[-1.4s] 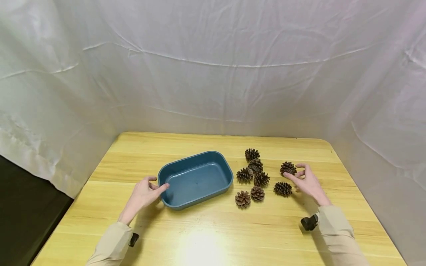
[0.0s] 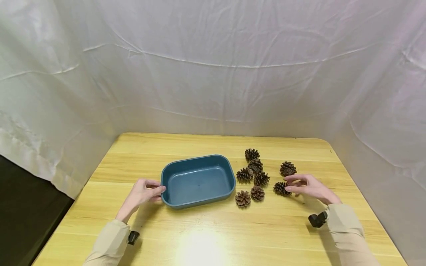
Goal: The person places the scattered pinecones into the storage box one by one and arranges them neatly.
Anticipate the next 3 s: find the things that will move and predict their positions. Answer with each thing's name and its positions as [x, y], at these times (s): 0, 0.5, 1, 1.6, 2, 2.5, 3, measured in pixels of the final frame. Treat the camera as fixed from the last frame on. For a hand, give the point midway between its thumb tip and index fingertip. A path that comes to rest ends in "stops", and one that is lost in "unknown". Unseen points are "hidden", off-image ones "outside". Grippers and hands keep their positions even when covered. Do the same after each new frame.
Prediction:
dark elongated pinecone: [282, 189] [282, 189] [283, 188] [283, 187] [281, 182] [277, 178] [270, 171]
right hand: [287, 184] [282, 186] [280, 187] [280, 185] [278, 180] [274, 176] [267, 169]

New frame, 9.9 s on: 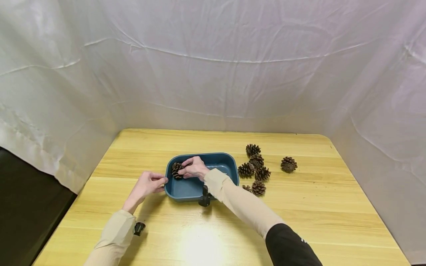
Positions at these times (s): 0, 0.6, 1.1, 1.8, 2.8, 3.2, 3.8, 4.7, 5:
right hand: [180, 170] [181, 168] [185, 164] [207, 160] [258, 171] [261, 179] [261, 182] [260, 186] [260, 187]

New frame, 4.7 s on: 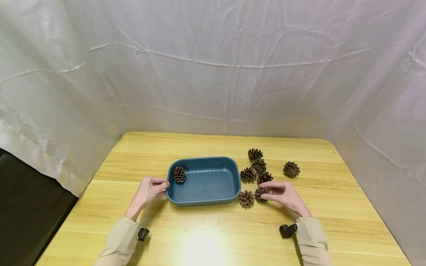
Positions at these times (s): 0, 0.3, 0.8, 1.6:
round brown pinecone: [262, 195] [262, 195] [262, 195] [257, 185]
right hand: [263, 191] [262, 192] [263, 192] [260, 183]

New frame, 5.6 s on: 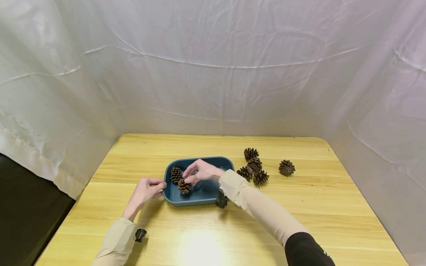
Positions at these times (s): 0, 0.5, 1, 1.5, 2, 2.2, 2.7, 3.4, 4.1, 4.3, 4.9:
right hand: [185, 180] [183, 182] [182, 184] [184, 186] [182, 187] [181, 186] [182, 186] [186, 183] [208, 175] [219, 173] [248, 183]

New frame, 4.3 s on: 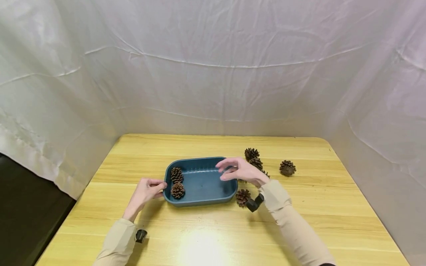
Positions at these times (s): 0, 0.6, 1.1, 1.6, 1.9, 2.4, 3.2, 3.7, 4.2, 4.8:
reddish-brown open pinecone: [243, 197] [243, 197] [243, 197] [243, 197] [243, 197] [244, 197] [244, 198] [245, 199] [244, 196] [245, 189]
right hand: [220, 173] [249, 183] [251, 189] [247, 192] [246, 193] [247, 194] [247, 195] [248, 196] [248, 194] [250, 188]

